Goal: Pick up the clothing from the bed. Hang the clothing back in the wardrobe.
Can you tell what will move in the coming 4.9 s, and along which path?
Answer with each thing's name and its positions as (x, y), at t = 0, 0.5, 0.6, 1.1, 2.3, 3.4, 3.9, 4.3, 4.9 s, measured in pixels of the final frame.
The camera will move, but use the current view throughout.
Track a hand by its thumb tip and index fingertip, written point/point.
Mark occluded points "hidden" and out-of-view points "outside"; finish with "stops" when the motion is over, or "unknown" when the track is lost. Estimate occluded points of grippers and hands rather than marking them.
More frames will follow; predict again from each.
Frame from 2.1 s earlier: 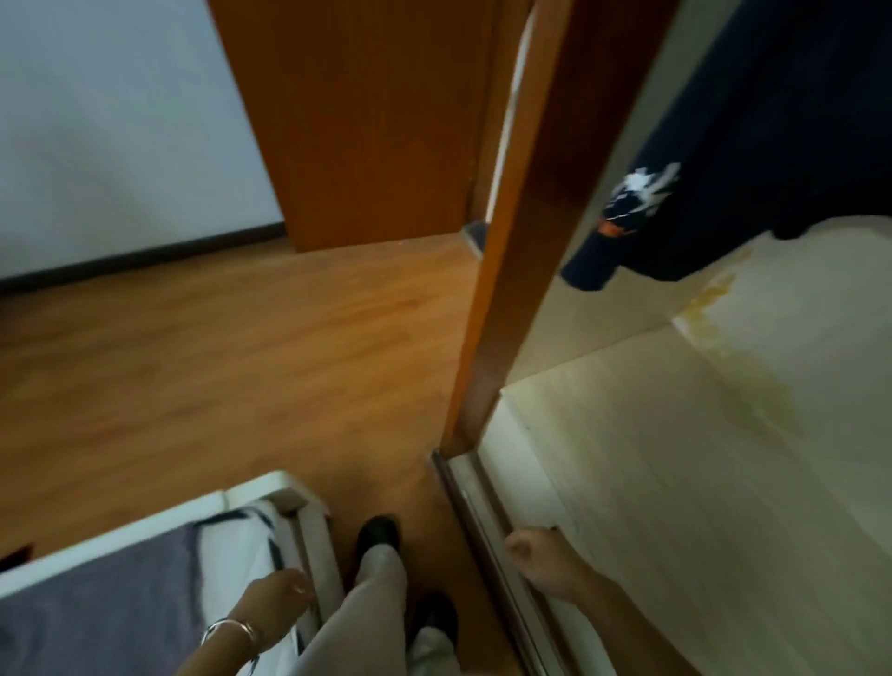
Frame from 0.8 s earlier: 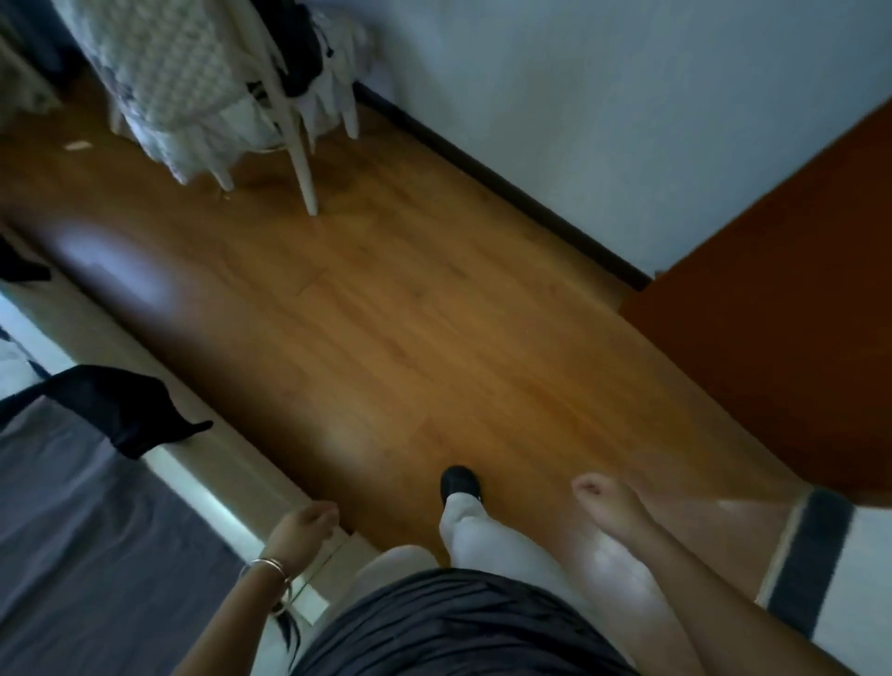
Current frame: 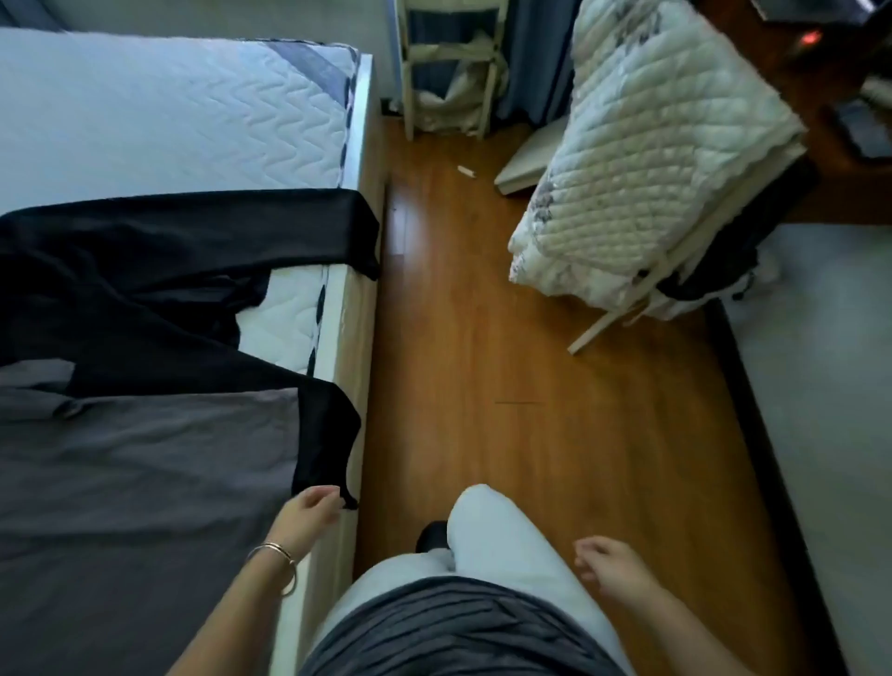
black drawstring pants on purple hanger: (118, 286) (118, 286) (118, 286) (118, 286) (118, 286) (76, 262) outside outside outside
left hand: (339, 500)/(342, 495) (338, 394)/(345, 392) (317, 372)/(323, 372) (277, 422)/(289, 427) (34, 326)/(3, 341) outside outside outside unknown
right hand: (582, 549)/(574, 557) (542, 308)/(541, 318) (514, 266)/(513, 277) (386, 253)/(389, 262) outside outside outside unknown

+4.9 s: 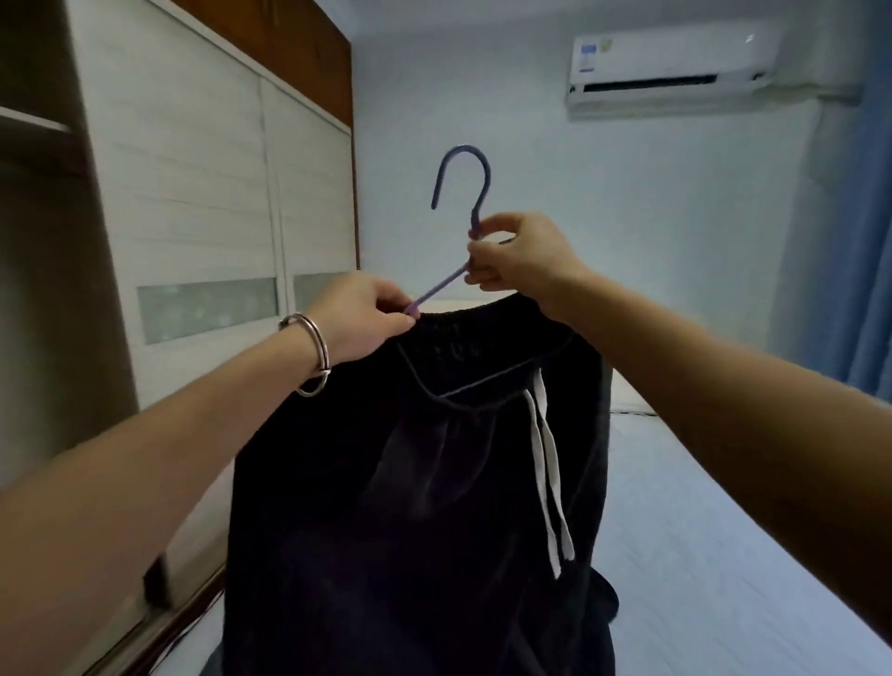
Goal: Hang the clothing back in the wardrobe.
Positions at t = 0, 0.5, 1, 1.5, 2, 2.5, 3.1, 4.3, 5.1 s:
black drawstring pants on purple hanger: (418, 509) (59, 589) outside outside outside outside outside outside outside
left hand: (417, 310)/(422, 305) (18, 277)/(25, 269) outside outside outside outside outside outside outside
right hand: (468, 240)/(465, 239) (145, 191)/(138, 226) outside outside outside outside outside/(0, 301) (0, 227)/(16, 232) outside

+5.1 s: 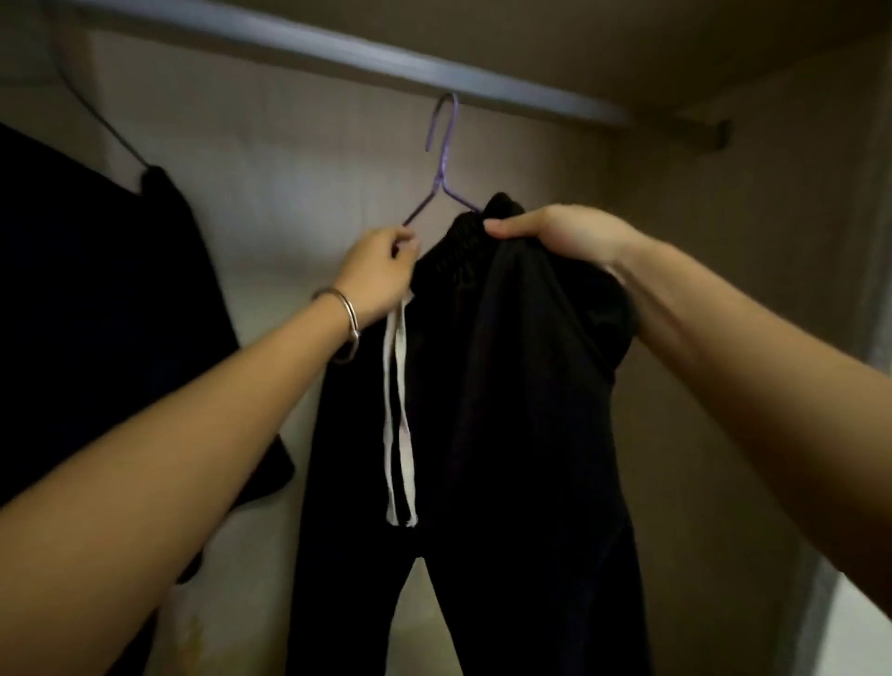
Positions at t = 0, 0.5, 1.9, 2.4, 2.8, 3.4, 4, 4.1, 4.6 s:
black drawstring pants on purple hanger: (467, 474) (308, 368) (191, 483) (180, 511) (172, 490) (206, 454) (204, 466) (206, 481) outside
left hand: (412, 241)/(413, 237) (348, 248)/(336, 212) (109, 336)/(134, 289) (150, 495)/(135, 475) (84, 392)/(85, 379) (112, 529)/(86, 514) outside/(82, 667) outside unknown
right hand: (481, 228)/(483, 253) (279, 139)/(280, 156) (64, 136)/(68, 173) outside/(154, 661) (202, 585)/(181, 609) outside outside outside outside

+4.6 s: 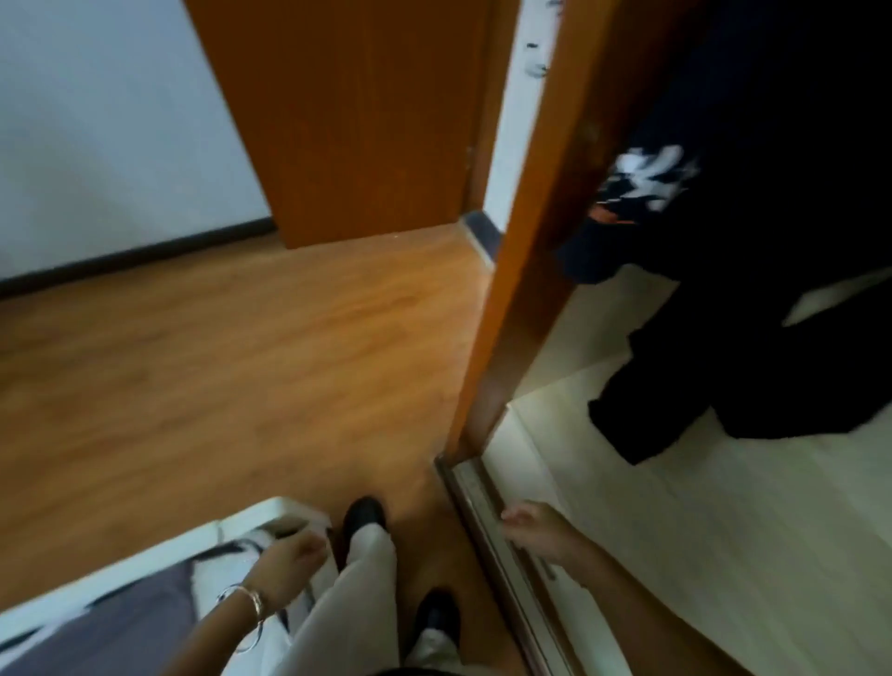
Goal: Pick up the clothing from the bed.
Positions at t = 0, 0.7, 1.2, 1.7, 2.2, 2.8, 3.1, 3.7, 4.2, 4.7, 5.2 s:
left hand: (328, 557)/(330, 569) (154, 463)/(153, 464) (109, 419)/(118, 417) (42, 511)/(63, 513) outside outside outside outside outside outside outside
right hand: (498, 527)/(497, 527) (323, 341)/(323, 346) (232, 258)/(238, 265) outside outside outside outside outside outside outside unknown

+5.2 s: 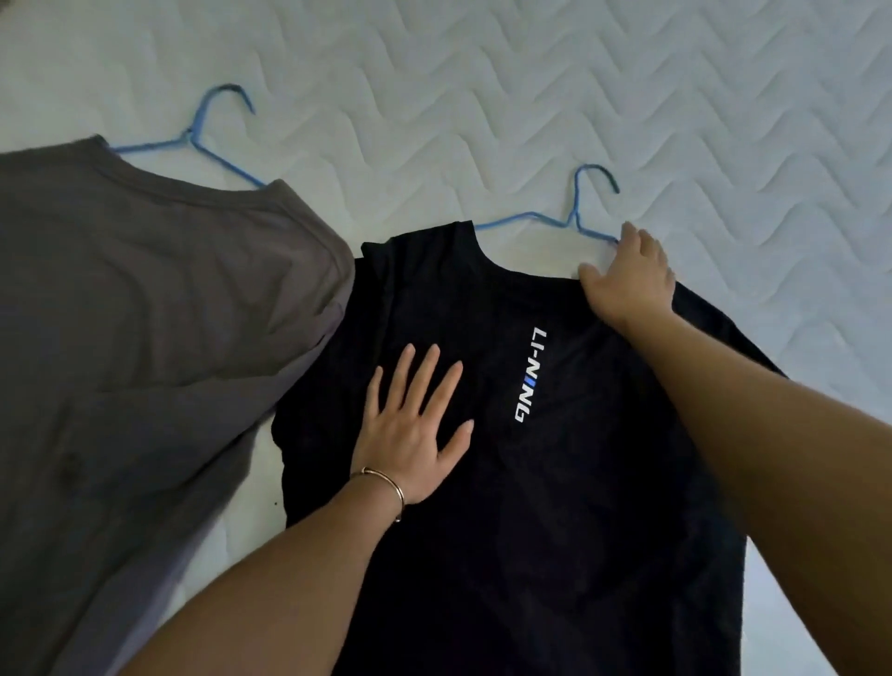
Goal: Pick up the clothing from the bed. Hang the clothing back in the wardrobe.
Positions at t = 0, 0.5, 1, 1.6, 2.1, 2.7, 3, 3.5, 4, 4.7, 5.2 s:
black Li-Ning T-shirt on blue hanger: (530, 481) (519, 521) hidden hidden hidden hidden hidden hidden hidden hidden hidden
right hand: (586, 267)/(627, 226) (630, 249)/(614, 257) unknown

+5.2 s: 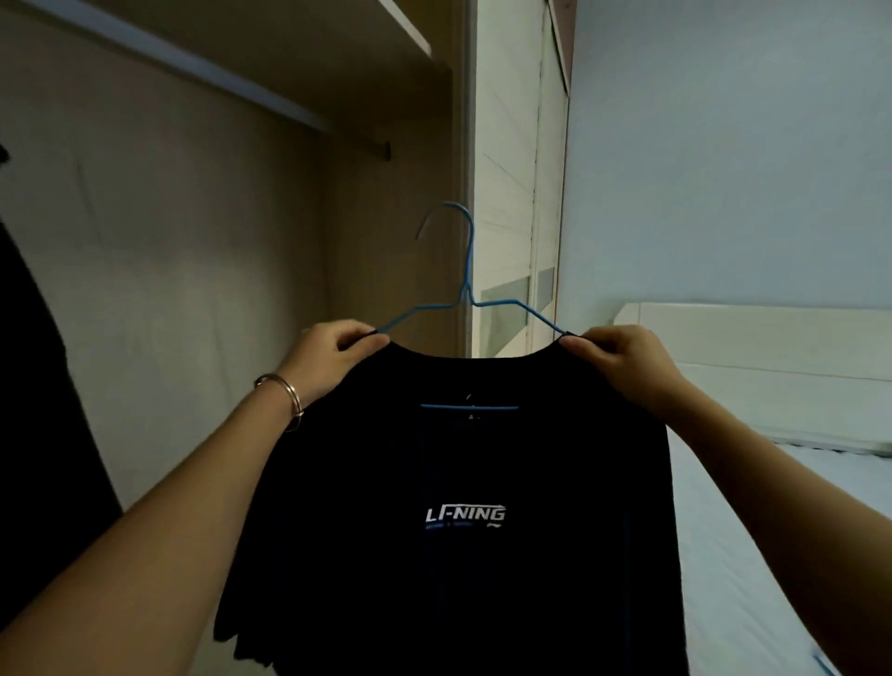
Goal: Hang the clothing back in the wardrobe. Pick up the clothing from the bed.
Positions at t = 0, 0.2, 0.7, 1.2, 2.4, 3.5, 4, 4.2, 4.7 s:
black Li-Ning T-shirt on blue hanger: (460, 523) (468, 426) (361, 320) (326, 257) (344, 305) (332, 331) (362, 478) hidden hidden
left hand: (383, 336)/(389, 338) (367, 292)/(378, 298) (254, 230)/(255, 224) (307, 222)/(285, 204) (379, 264)/(360, 236) (361, 557)/(364, 552) outside unknown
right hand: (563, 335)/(561, 351) (542, 296)/(542, 319) (417, 222)/(414, 237) (355, 148)/(352, 152) (360, 187)/(354, 191) (405, 472)/(403, 468) (473, 653)/(479, 649) outside outside

